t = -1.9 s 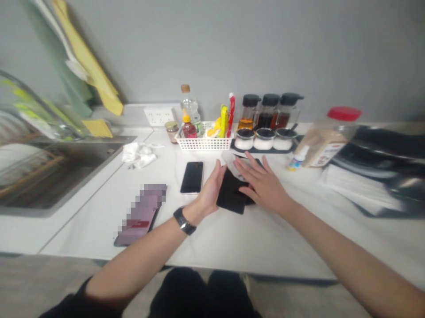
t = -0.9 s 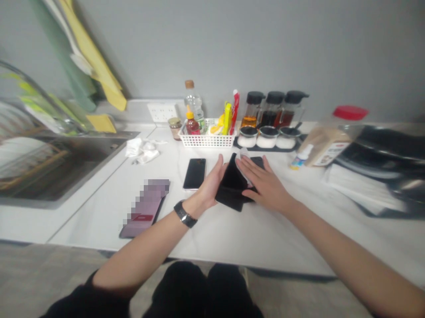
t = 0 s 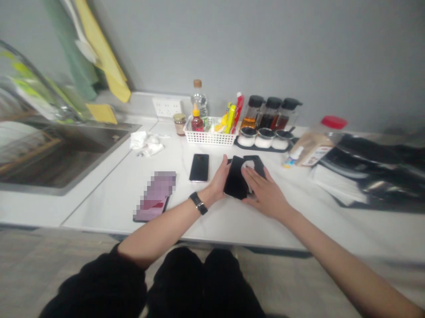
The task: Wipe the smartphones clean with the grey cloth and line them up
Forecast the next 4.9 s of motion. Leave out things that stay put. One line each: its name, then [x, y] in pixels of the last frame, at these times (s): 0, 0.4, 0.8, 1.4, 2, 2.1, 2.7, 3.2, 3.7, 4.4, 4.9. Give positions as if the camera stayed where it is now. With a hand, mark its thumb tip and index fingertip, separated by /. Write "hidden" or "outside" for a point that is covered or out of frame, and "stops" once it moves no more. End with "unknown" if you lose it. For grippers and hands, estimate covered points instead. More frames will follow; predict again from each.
black smartphone with squared corners: [236, 178] [235, 177] [240, 181] [233, 174] [223, 172] [222, 169] [221, 167] [217, 170] stops
small grey cloth: [248, 166] [244, 175] [243, 173] [285, 201] hidden hidden hidden hidden hidden [283, 195] [283, 195]
black smartphone with rounded corners: [243, 180] [243, 180] [243, 180] [243, 180] [243, 180] [243, 180] [243, 180] [243, 180] [243, 180] [236, 174] [252, 173]
translucent black phone case: hidden hidden hidden hidden hidden hidden hidden hidden hidden [238, 175] [256, 174]
left hand: [226, 155]/[248, 160] [225, 155]/[248, 159] [228, 156]/[250, 161] [236, 162]/[239, 160] [232, 192]/[216, 164] [227, 195]/[217, 165] [223, 185]/[216, 171] [219, 187]/[213, 174] [216, 188]/[211, 176] [218, 180]/[223, 175] [230, 176]/[239, 176]
right hand: [233, 205]/[237, 171] [232, 210]/[235, 179] [228, 207]/[231, 176] [288, 212]/[282, 195] [226, 158]/[223, 152] [223, 154]/[222, 148] [217, 152]/[215, 155] [218, 156]/[214, 156] [221, 153]/[217, 151] [235, 188]/[230, 177] [274, 180]/[264, 177]

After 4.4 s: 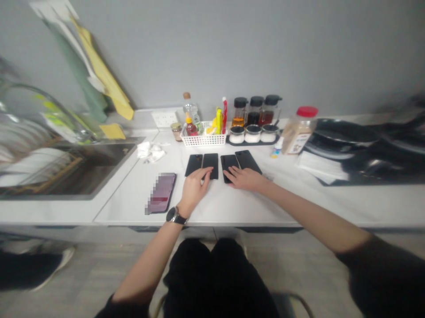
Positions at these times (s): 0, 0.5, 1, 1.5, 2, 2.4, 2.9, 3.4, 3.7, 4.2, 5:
black smartphone with rounded corners: [230, 168] [242, 165] [229, 176] [229, 183] [229, 183] [229, 180] [229, 180] [228, 179] [227, 179] [212, 176] [224, 192]
translucent black phone case: [230, 169] [241, 165] [228, 176] [228, 181] [227, 182] [228, 180] [228, 180] [228, 179] [227, 179] [263, 176] [257, 174]
left hand: [210, 173]/[214, 169] [219, 169]/[229, 168] [222, 157]/[240, 170] [228, 159]/[238, 177] [226, 161]/[238, 177] [228, 159]/[237, 175] [226, 157]/[238, 175] [223, 158]/[236, 174] [224, 159]/[238, 171] [224, 159]/[226, 162] [243, 199]/[236, 179]
right hand: [229, 180]/[224, 171] [255, 168]/[249, 166] [246, 148]/[246, 159] [231, 144]/[232, 157] [230, 145]/[231, 157] [234, 142]/[234, 155] [236, 140]/[237, 159] [234, 141]/[235, 159] [236, 141]/[235, 159] [264, 133]/[252, 152] [263, 135]/[255, 151]

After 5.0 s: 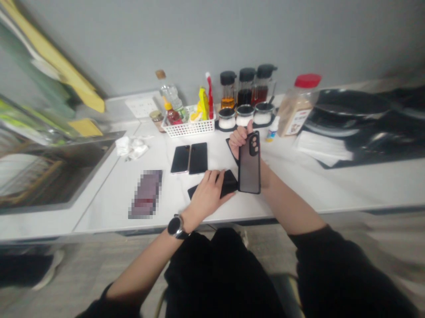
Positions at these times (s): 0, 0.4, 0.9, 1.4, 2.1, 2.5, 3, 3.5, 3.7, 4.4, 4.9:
small grey cloth: [262, 170] [262, 170] [262, 170] [229, 151] [212, 153] [221, 147] [216, 156] [212, 167] [226, 145] [221, 150] [214, 165]
translucent black phone case: [250, 164] [246, 165] [218, 152] [221, 161] [216, 157] [217, 160] [218, 157] [218, 149] [218, 155] [217, 149] [215, 141]
left hand: [235, 192]/[227, 171] [234, 190]/[227, 172] [218, 148]/[218, 146] [219, 164]/[223, 145] [209, 148]/[219, 142] [212, 148]/[226, 150] [210, 148]/[220, 143] [210, 145]/[217, 139] [215, 148]/[221, 139] [211, 147]/[218, 137] [208, 145]/[217, 130]
right hand: [253, 117]/[246, 137] [252, 116]/[242, 141] [252, 148]/[251, 147] [232, 147]/[230, 146] [211, 155]/[214, 159] [220, 143]/[220, 145] [214, 152]/[212, 153] [208, 159]/[211, 164] [221, 138]/[222, 142] [216, 142]/[217, 144] [209, 153]/[212, 156]

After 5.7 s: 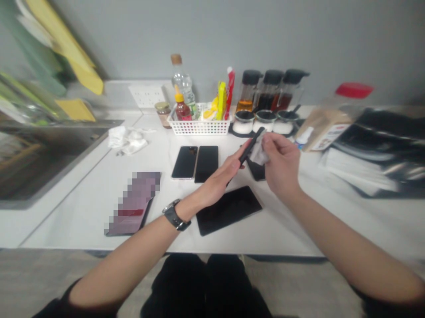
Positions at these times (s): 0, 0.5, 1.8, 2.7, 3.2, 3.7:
small grey cloth: [259, 151] [229, 183] [229, 192] [249, 161] [225, 174] [222, 175]
translucent black phone case: [250, 148] [237, 144] [238, 146] [243, 155] [223, 142] [223, 140]
left hand: [241, 157]/[249, 138] [231, 149]/[237, 133] [231, 148]/[239, 132] [237, 156]/[244, 136] [216, 138]/[222, 131] [210, 136]/[225, 131]
right hand: [257, 138]/[252, 141] [224, 171]/[223, 174] [222, 177]/[222, 180] [246, 150]/[242, 151] [225, 178]/[222, 179] [224, 178]/[221, 179]

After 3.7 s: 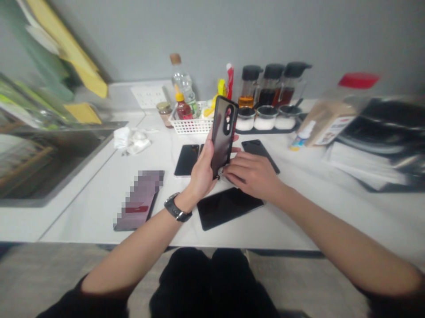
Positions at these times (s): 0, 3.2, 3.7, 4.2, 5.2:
small grey cloth: [223, 172] [234, 153] [240, 149] [229, 165] hidden
translucent black phone case: [223, 137] [219, 161] [220, 162] [220, 161] [233, 169]
left hand: [210, 133]/[224, 129] [221, 151]/[230, 130] [223, 153]/[230, 133] [222, 152]/[230, 136] [221, 143]/[240, 146]
right hand: [224, 174]/[222, 176] [245, 156]/[234, 160] [249, 150]/[239, 153] [235, 167]/[227, 173] [240, 162]/[237, 162]

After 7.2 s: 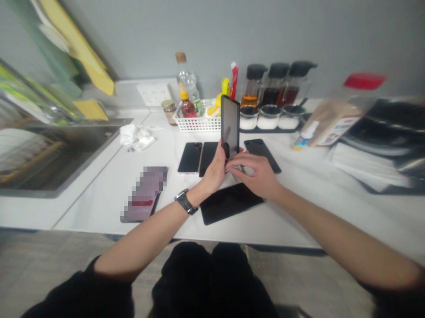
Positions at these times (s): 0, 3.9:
small grey cloth: [234, 168] [241, 150]
right hand: [230, 166]/[225, 168] [245, 150]/[241, 152]

